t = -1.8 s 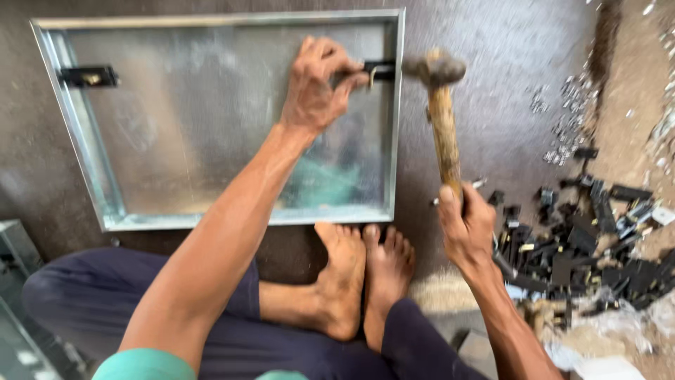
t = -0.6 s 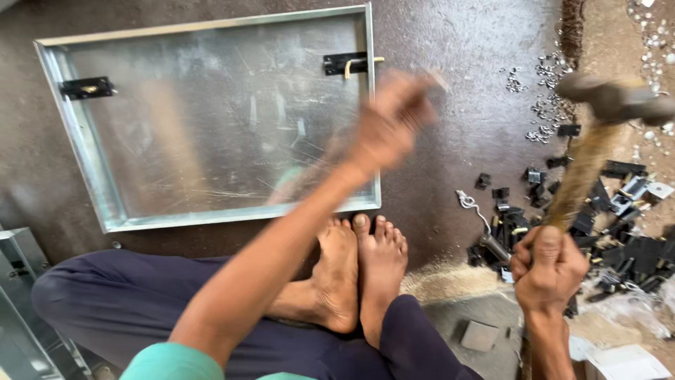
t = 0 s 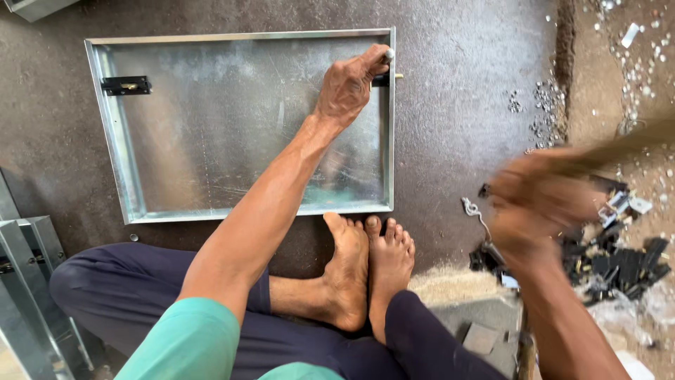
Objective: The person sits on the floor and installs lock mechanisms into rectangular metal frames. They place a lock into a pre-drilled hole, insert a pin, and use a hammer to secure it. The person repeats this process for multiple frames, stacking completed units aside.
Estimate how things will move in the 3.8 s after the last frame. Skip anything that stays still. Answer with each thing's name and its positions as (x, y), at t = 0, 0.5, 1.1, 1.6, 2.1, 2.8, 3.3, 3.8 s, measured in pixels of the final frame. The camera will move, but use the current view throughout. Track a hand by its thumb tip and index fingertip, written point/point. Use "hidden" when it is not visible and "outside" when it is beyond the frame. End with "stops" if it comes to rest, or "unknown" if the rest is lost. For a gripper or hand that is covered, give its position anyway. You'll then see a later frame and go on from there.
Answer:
galvanized metal tray frame: (248, 127) (248, 127) (248, 127) (248, 127) (248, 127) (248, 127) (248, 127) (231, 130)
wooden-handled hammer: (617, 153) (514, 113) outside (480, 168) (427, 99) (514, 200) (549, 238) (549, 238)
thin steel punch: (387, 58) (369, 46) (461, 205) stops
thick steel cylindrical rivet setter: hidden hidden hidden (383, 48) (391, 45) (480, 258) stops
left hand: (379, 65)/(386, 51) (380, 51)/(382, 46) (497, 250)/(505, 241) (377, 55)/(383, 35) (384, 50)/(388, 32) (383, 103)/(379, 72) (317, 146)/(316, 136) (267, 210)/(267, 205)
right hand: (521, 168)/(498, 189) (493, 166)/(487, 199) (615, 246)/(584, 265) (483, 209)/(475, 235) (469, 150)/(462, 170) (519, 242)/(530, 255) (510, 104)/(519, 98) (483, 130)/(480, 128)

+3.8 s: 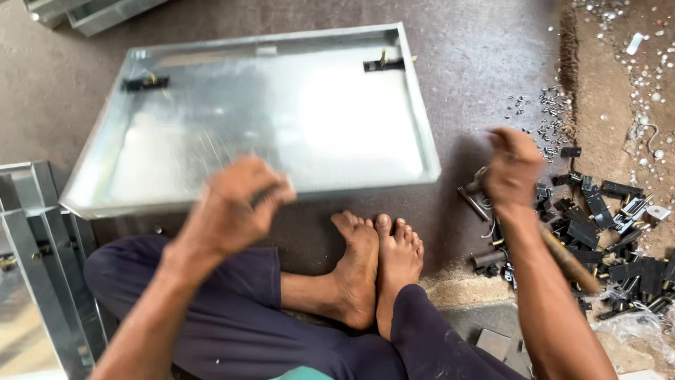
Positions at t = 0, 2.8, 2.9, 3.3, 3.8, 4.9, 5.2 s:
galvanized metal tray frame: (258, 118) hidden (290, 140) (300, 142) (303, 142) (96, 218) outside
wooden-handled hammer: (543, 237) (418, 126) (427, 126) (422, 135) (441, 178) hidden hidden
black latch with brass pin: (384, 64) hidden (387, 81) (399, 80) (398, 78) hidden hidden
right hand: (490, 131)/(488, 129) (437, 179)/(443, 203) (455, 177)/(467, 200) (440, 169)/(441, 191) (457, 232)/(459, 252) (321, 208)/(316, 196) (295, 240)/(289, 231)

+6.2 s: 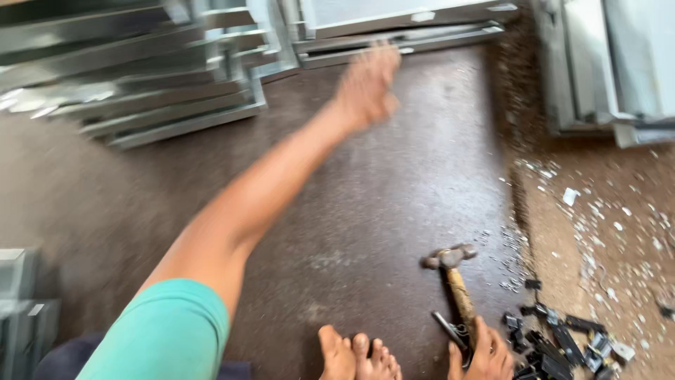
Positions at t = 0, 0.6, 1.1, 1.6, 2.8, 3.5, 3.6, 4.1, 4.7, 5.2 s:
galvanized metal tray frame: (401, 11) (483, 161) (237, 255) stops
wooden-handled hammer: (460, 296) (469, 318) (428, 321) (428, 321) (428, 321) (428, 321) (428, 321) (428, 321) (428, 321) (385, 318)
black latch with brass pin: hidden hidden hidden outside (309, 277) (314, 279) (317, 279) (319, 277) (335, 276) (327, 283)
left hand: (386, 93)/(393, 52) (420, 221)/(410, 219) (271, 340)/(262, 310) outside/(380, 345) (303, 278)/(307, 271) (311, 284)/(311, 271) (310, 283)/(311, 272) (316, 281)/(315, 271) (330, 275)/(328, 267) (333, 282)/(327, 274)
right hand: (457, 347)/(481, 320) (471, 359)/(488, 344) (506, 338)/(528, 324) outside (473, 283)/(470, 280) (342, 283)/(345, 281) (346, 276)/(349, 274) (332, 288)/(341, 286) (418, 343)/(442, 331) (392, 366)/outside

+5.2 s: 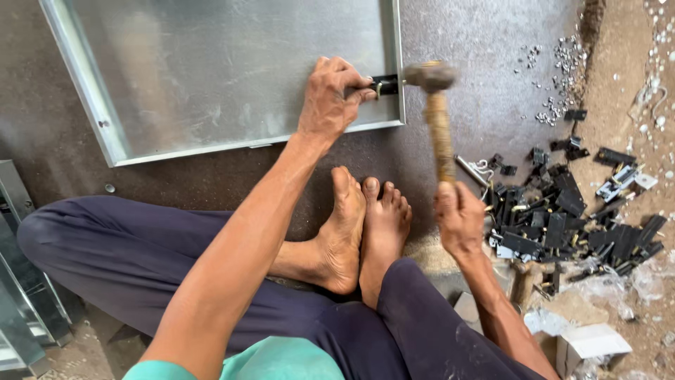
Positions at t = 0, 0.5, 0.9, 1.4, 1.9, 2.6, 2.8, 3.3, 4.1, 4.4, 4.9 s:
galvanized metal tray frame: (232, 58) (232, 58) (232, 58) (232, 58) (232, 58) (232, 58) (232, 58) (232, 58) (232, 58) (232, 58) (272, 32)
wooden-handled hammer: (440, 135) (417, 105) (557, 148) (529, 172) (502, 135) (555, 175) (571, 197) (492, 163) (511, 187) (499, 197) (499, 197)
thin steel punch: (470, 171) (470, 171) (470, 171) (481, 124) (396, 54) (464, 156) (479, 180) stops
thick steel cylindrical rivet setter: (486, 210) (486, 210) (486, 210) (486, 210) (486, 210) (486, 210) (457, 157) (396, 48) (421, 93) (448, 143) (484, 208)
black latch with brass pin: (382, 85) (380, 73) (401, 68) (401, 68) (401, 68) (401, 68) (401, 68) (401, 68) (401, 68) (401, 68) (426, 70)
left hand: (376, 93)/(368, 83) (378, 82)/(372, 78) (445, 141)/(463, 136) (466, 134)/(479, 126) (395, 60)/(406, 51) (444, 140)/(448, 127) (470, 219)/(467, 205) (384, 56)/(399, 36) (397, 87)/(400, 63) (408, 93)/(393, 75) (395, 128)/(385, 68)
right hand: (447, 185)/(442, 200) (433, 159)/(434, 180) (527, 208)/(503, 221) (514, 222)/(497, 236) (505, 206)/(484, 223) (550, 237)/(531, 255) (549, 252)/(523, 267) (486, 223)/(472, 240) (510, 232)/(516, 242) (556, 152)/(561, 150) (543, 53)/(547, 46)

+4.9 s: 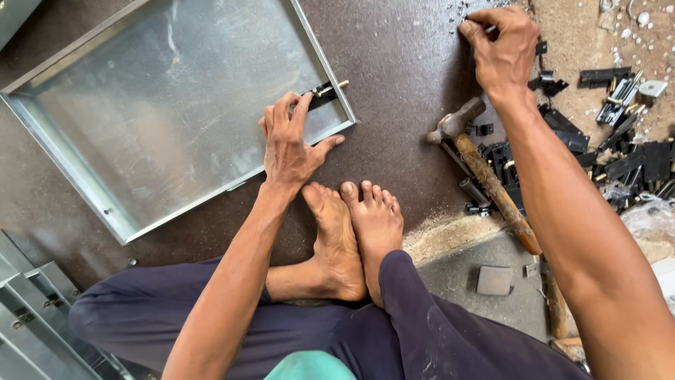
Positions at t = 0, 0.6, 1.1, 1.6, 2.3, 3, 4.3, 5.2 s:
galvanized metal tray frame: (179, 106) (160, 102) (185, 123) (193, 135) (196, 130) (126, 120) stops
wooden-handled hammer: (485, 177) (485, 177) (485, 177) (405, 147) (398, 139) (532, 135) (404, 137) (381, 145)
thin steel punch: (456, 158) (456, 158) (456, 158) (456, 158) (456, 158) (456, 158) (272, 52) (287, 32)
black latch with brass pin: (322, 95) (287, 59) (288, 90) stops
left hand: (341, 145)/(310, 96) (276, 124)/(260, 120) (299, 149)/(286, 141) (302, 149)/(295, 142) (306, 147)/(298, 139) (422, 164)/(432, 160) (287, 64)/(279, 58) (314, 76)/(282, 55)
right hand: (472, 30)/(474, 23) (329, 113)/(332, 103) (467, 207)/(499, 190) (407, 203)/(406, 209) (377, 192)/(385, 205) (485, 203)/(471, 217) (392, 188)/(399, 208) (398, 191)/(408, 201)

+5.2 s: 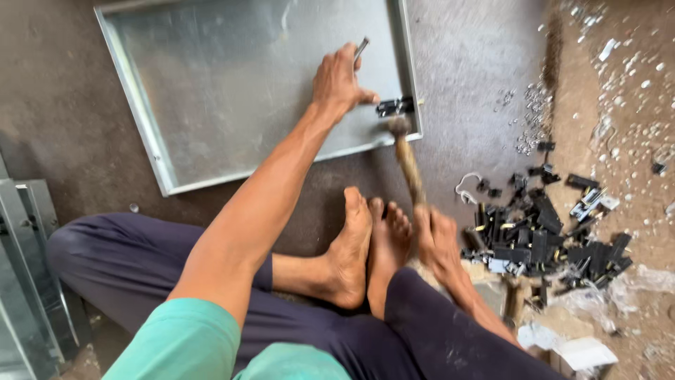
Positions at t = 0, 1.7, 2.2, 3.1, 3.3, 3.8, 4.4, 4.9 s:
wooden-handled hammer: (409, 171) (462, 227) stops
thin steel punch: (361, 49) (419, 205) stops
black latch with brass pin: hidden hidden (524, 190) (315, 40) (322, 39) (328, 35) (326, 41) (321, 40)
left hand: (380, 94)/(358, 67) (244, 155)/(235, 149) (358, 171)/(358, 150) (313, 51)/(313, 28) (319, 44)/(323, 36) (320, 47)/(318, 31) (318, 48)/(316, 35) (315, 46)/(312, 35)
right hand: (430, 215)/(432, 226) (501, 164)/(515, 146) (511, 189)/(517, 172) outside (376, 15)/(372, 8) (336, 44)/(353, 37) (356, 15)/(361, 7) (354, 25)/(349, 21)

